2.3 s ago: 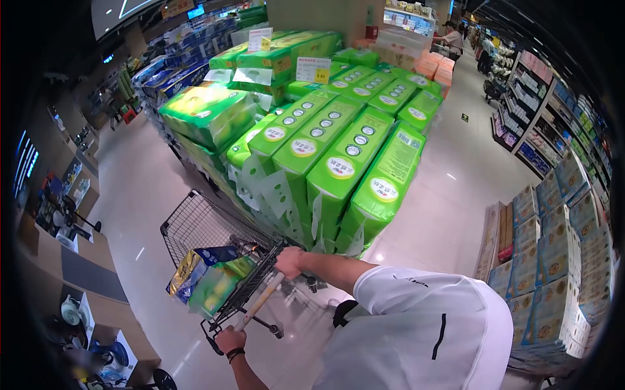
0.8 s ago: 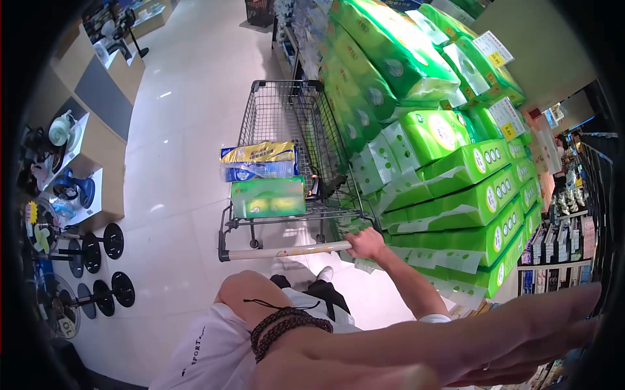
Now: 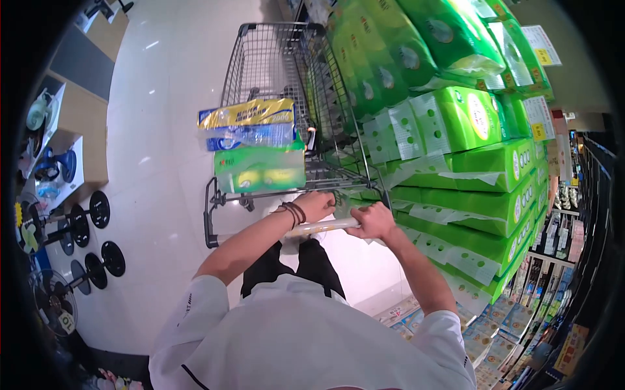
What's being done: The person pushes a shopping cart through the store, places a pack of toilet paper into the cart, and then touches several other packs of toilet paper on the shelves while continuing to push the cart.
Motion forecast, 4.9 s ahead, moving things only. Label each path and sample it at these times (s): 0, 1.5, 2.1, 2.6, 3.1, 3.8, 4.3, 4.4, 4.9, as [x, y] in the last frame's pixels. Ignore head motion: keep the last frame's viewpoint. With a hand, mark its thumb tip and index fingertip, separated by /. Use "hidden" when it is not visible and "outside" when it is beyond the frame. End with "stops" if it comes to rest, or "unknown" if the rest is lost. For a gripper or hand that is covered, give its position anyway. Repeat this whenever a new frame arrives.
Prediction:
metal wire shopping cart: [288, 136] [291, 152] [292, 141] [285, 148] [282, 146] [271, 143] [272, 125] [272, 125] [279, 136]
green toilet paper pack: [261, 168] [247, 180] [241, 177] [238, 175] [238, 170] [236, 168] [248, 164] stops
left hand: [332, 210]/[330, 204] [311, 217]/[311, 203] [307, 214]/[309, 199] [302, 214]/[302, 198] [296, 213]/[297, 196] [298, 214]/[296, 200] [297, 218]/[296, 199] [273, 226]/[271, 205] [237, 225]/[230, 231]
right hand: [348, 228]/[358, 219] [293, 151]/[295, 139] [287, 160]/[288, 140] [279, 158]/[278, 141] [274, 152]/[273, 139] [274, 155]/[274, 144] [295, 151]/[298, 140] [320, 166]/[323, 162] [343, 197]/[349, 211]

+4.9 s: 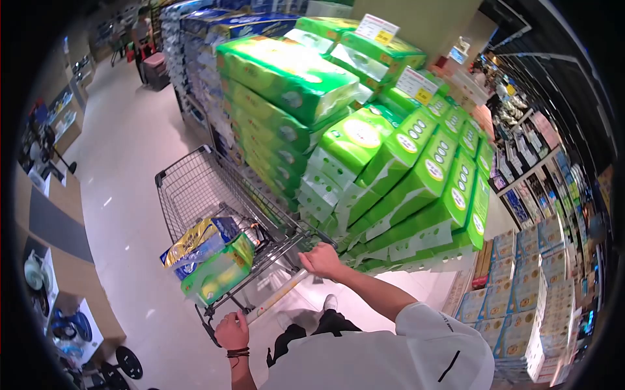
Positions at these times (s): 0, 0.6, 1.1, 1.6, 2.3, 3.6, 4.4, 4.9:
metal wire shopping cart: [234, 239] [231, 239] [234, 220] [231, 202] [217, 185] [172, 148] stops
left hand: [239, 312]/[236, 319] [224, 297]/[220, 310] [222, 283]/[218, 297] [222, 268]/[220, 283] [208, 250]/[206, 265] [162, 191]/[161, 205] [154, 180]/[152, 193] [155, 180]/[154, 193]
right hand: [301, 256]/[313, 264] [289, 253]/[305, 259] [290, 237]/[303, 246] [286, 217]/[299, 224] [269, 197]/[281, 206] [214, 151]/[221, 158] [196, 150]/[213, 154] [197, 160]/[215, 156]

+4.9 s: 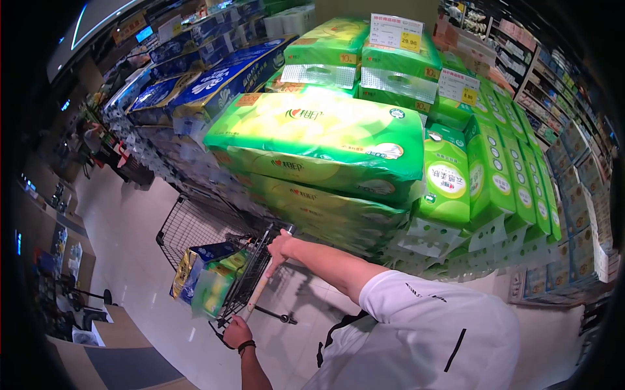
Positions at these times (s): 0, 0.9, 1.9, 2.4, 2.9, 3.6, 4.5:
metal wire shopping cart: [220, 265] [224, 266] [226, 260] [232, 260] [240, 269] [247, 269] [241, 269]
left hand: [232, 315]/[236, 324] [235, 317]/[239, 325] [240, 314]/[242, 320] [250, 306]/[253, 319] [273, 315]/[264, 323] [280, 325]/[276, 335] [272, 323]/[269, 329]
right hand: [270, 278]/[279, 256] [276, 280]/[284, 258] [332, 289]/[325, 283] [422, 161]/[432, 146] [430, 157]/[442, 142] [428, 157]/[442, 146] [431, 153]/[440, 143]

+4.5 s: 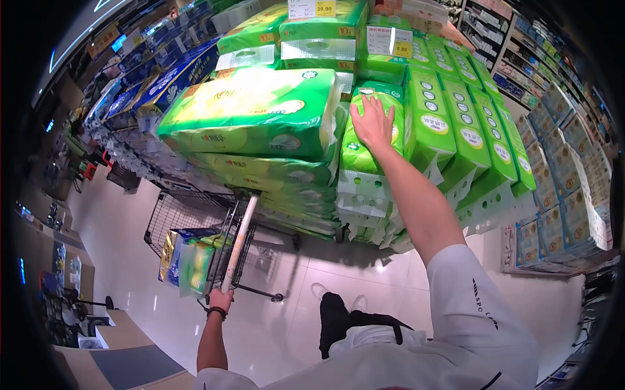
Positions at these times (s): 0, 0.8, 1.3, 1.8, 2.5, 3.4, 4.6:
metal wire shopping cart: [200, 242] [202, 243] [205, 244] [209, 248] [227, 282] [236, 290] [208, 269]
left hand: [231, 292]/[230, 298] [231, 291]/[229, 297] [232, 291]/[225, 294] [241, 302]/[235, 304] [270, 347]/[265, 348] [288, 365]/[283, 367] [250, 343]/[246, 345]
right hand: [353, 106]/[366, 96] [478, 144]/[405, 110] unknown

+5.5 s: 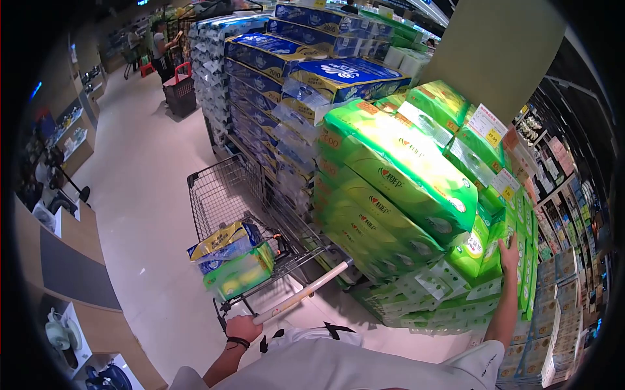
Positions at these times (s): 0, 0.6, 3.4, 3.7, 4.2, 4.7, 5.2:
metal wire shopping cart: [252, 239] [260, 221] [262, 235] [261, 240] stops
left hand: [259, 325]/[251, 323] [258, 290]/[249, 289] [241, 320]/[234, 309] [248, 318]/[236, 309] [254, 313]/[244, 311] stops
right hand: [501, 239]/[514, 231] [498, 240]/[511, 233] [498, 239]/[509, 234] [496, 237]/[508, 235] [499, 240]/[510, 236] [485, 209]/[496, 198] [423, 211]/[445, 179]

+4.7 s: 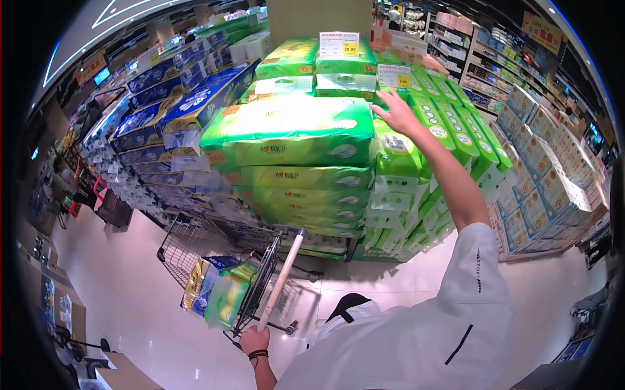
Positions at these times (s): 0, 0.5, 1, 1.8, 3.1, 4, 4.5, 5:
right hand: [374, 109]/[380, 93] [316, 153]/[319, 114] [319, 155]/[315, 119] [318, 152]/[318, 116] [347, 116]/[348, 101] [384, 147]/[390, 135] [384, 147]/[389, 135] [381, 138]/[388, 127]

